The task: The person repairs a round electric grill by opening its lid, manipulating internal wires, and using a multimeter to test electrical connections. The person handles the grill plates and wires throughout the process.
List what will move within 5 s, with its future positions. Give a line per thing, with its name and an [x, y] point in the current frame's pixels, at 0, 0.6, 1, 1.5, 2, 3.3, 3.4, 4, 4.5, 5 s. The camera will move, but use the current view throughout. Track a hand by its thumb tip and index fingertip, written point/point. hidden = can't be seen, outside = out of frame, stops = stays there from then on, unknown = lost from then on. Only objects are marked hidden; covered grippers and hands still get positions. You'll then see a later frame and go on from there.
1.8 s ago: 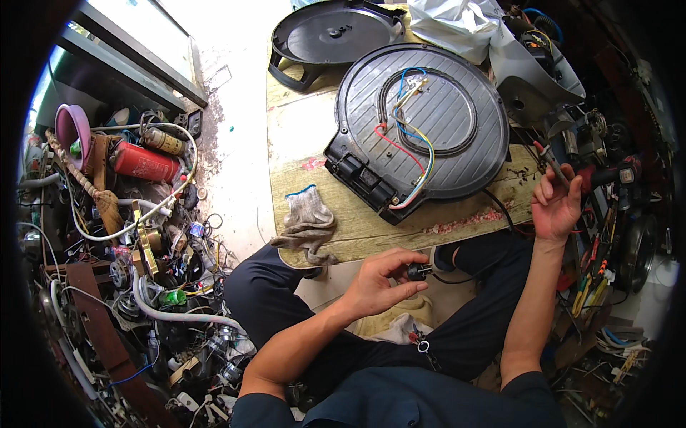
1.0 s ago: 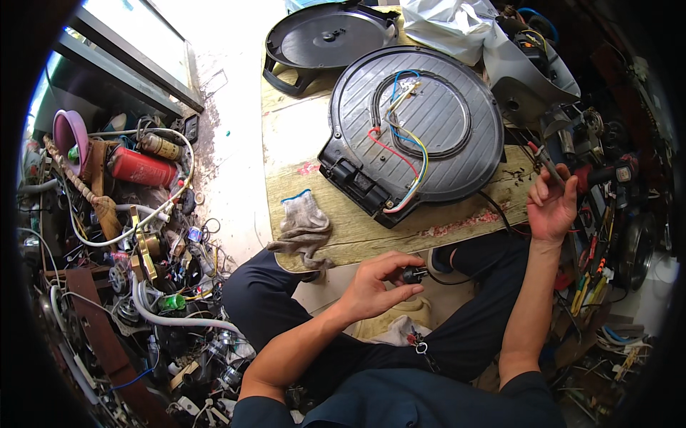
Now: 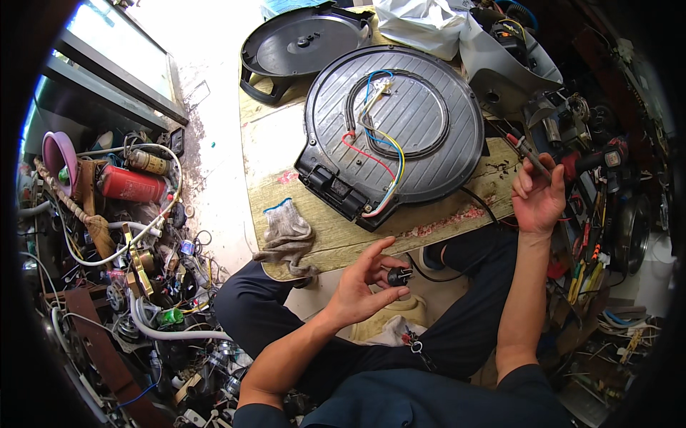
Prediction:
black power plug with cord: [398, 277] [401, 278] [401, 280] [401, 279] [401, 278] [394, 265] [391, 260] [393, 260] [385, 262] [383, 263]
pair of multimeter test probes: [533, 159] [531, 158] [530, 155] [531, 157] [543, 155] [530, 182] [512, 198] [442, 237] [438, 235] [444, 231]
left hand: [404, 293]/[396, 243] [408, 293]/[407, 266] [406, 295]/[407, 269] [406, 295]/[408, 268] [406, 294]/[407, 266] [396, 279]/[397, 252] [392, 275]/[393, 249] [389, 271]/[395, 246] [380, 273]/[385, 248] [380, 271]/[385, 247]
right hand: [563, 168]/[543, 154] [563, 169]/[542, 153] [562, 167]/[541, 152] [563, 170]/[544, 154] [557, 168]/[551, 148] [550, 174]/[537, 163] [537, 183]/[521, 177] [457, 220]/[443, 222] [440, 217]/[429, 226] [446, 215]/[431, 226]

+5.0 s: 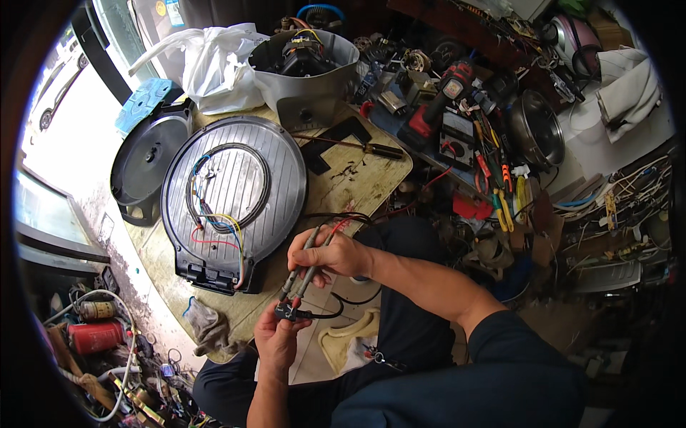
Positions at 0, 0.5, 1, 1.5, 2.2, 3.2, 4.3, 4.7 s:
black power plug with cord: [286, 311] [289, 311] [290, 315] [290, 316] [294, 311] [301, 342] [298, 351] [282, 356]
pair of multimeter test probes: [304, 265] [303, 270] [302, 271] [304, 270] [312, 255] [456, 197] [449, 161] [460, 164]
left hand: [285, 320]/[283, 297] [281, 320]/[285, 293] [283, 322]/[286, 296] [283, 323]/[286, 297] [289, 320]/[290, 293] [301, 350]/[293, 331] [302, 358]/[293, 342] [291, 362]/[279, 347]
right hand: [295, 253]/[293, 266] [305, 242]/[298, 254] [294, 254]/[293, 267] [295, 254]/[295, 268] [314, 224]/[310, 242] [446, 202]/[452, 208] [457, 159]/[463, 153] [458, 181]/[467, 160]

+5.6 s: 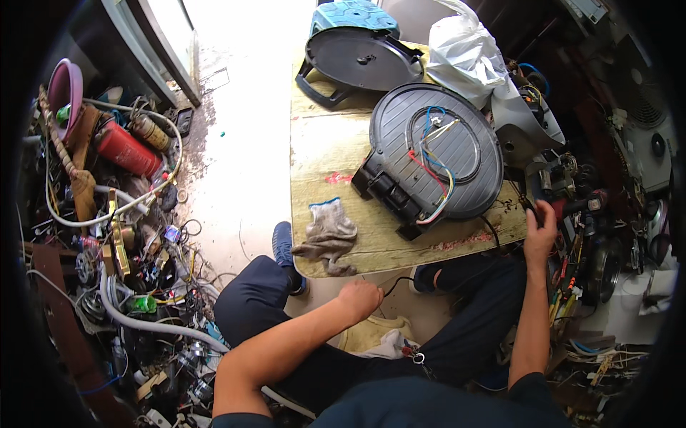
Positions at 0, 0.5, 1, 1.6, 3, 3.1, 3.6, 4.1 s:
left hand: [379, 294]/[369, 301] [377, 300]/[374, 299] [380, 304]/[371, 306] [375, 308]/[371, 307] [375, 308]/[376, 299] [373, 307]/[375, 298] [388, 307]/[382, 312] [392, 309]/[389, 309]
right hand: [532, 211]/[539, 202] [517, 169]/[522, 165] stops

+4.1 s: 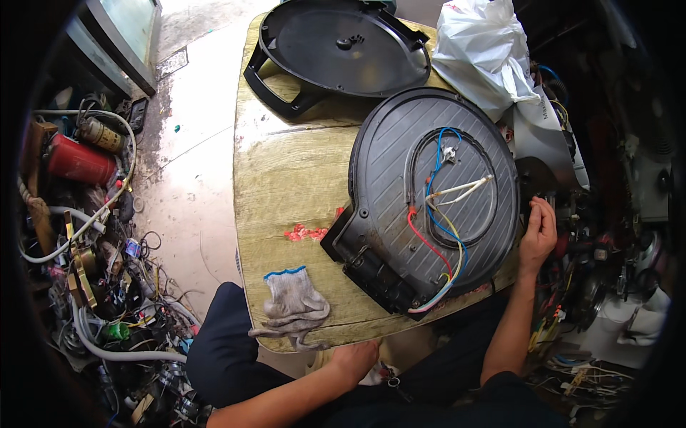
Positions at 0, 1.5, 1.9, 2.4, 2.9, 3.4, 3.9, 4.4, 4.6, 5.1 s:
bundle of colored grill wires: [445, 221] [445, 221] [445, 221] [445, 221] [445, 221] [445, 221] [443, 223] [447, 220] [439, 228] [427, 218]
left hand: [370, 348]/[367, 345] [366, 343]/[352, 346] [357, 346]/[350, 346] [357, 344]/[351, 343] [356, 345]/[351, 345] [368, 345]/[359, 351] [367, 347]/[361, 350] [367, 349]/[362, 352] [366, 354]/[366, 353] [372, 358]/[372, 355]
right hand: [537, 208]/[535, 203] [532, 208]/[532, 204] [519, 224]/[524, 217] [508, 230]/[514, 221] [496, 239]/[505, 232] [468, 228]/[473, 216] [454, 223]/[452, 194] [459, 223]/[460, 216] [443, 239]/[451, 226] [437, 225]/[440, 222]

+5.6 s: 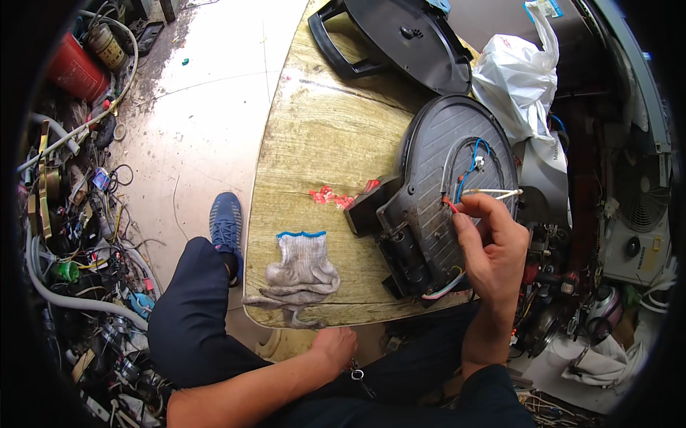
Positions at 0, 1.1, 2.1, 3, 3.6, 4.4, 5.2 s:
left hand: [345, 354]/[342, 349] [343, 350]/[342, 349] [336, 341]/[334, 342] [326, 312]/[319, 309] [332, 302]/[338, 284] [333, 303]/[339, 287] [325, 304]/[333, 287]
right hand: [460, 220]/[468, 204] [456, 202]/[460, 187] [487, 233]/[493, 219] [529, 238]/[525, 229] [524, 232]/[520, 226] [508, 228]/[504, 225] [507, 229]/[503, 224]

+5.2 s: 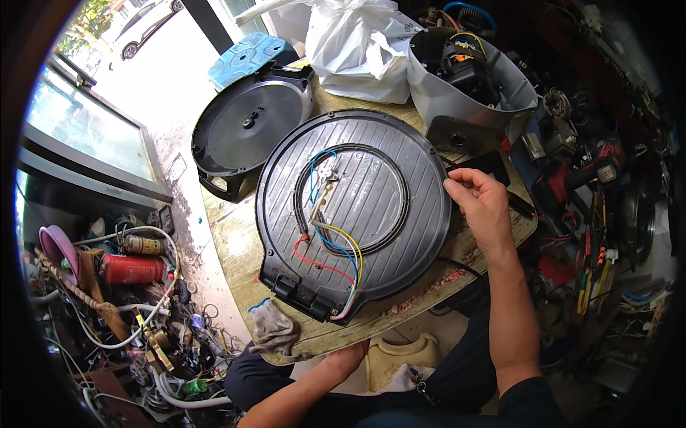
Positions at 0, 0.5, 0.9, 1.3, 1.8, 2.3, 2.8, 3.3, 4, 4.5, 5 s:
left hand: [367, 334]/[368, 317] [367, 336]/[368, 319] [372, 339]/[374, 323] [374, 338]/[374, 322] [374, 339]/[375, 323] [375, 339]/[374, 321] [376, 341]/[375, 323] [377, 339]/[378, 321] [374, 341]/[375, 324] [380, 343]/[378, 324] [379, 340]/[378, 322]
right hand: [449, 183]/[450, 178] [452, 181]/[454, 175] [428, 215]/[431, 189] [409, 233]/[417, 197] [407, 241]/[416, 204] [403, 256]/[412, 216] [398, 272]/[405, 230] [399, 268]/[405, 231] [405, 247]/[413, 211] [406, 239]/[416, 201] [408, 238]/[417, 198]

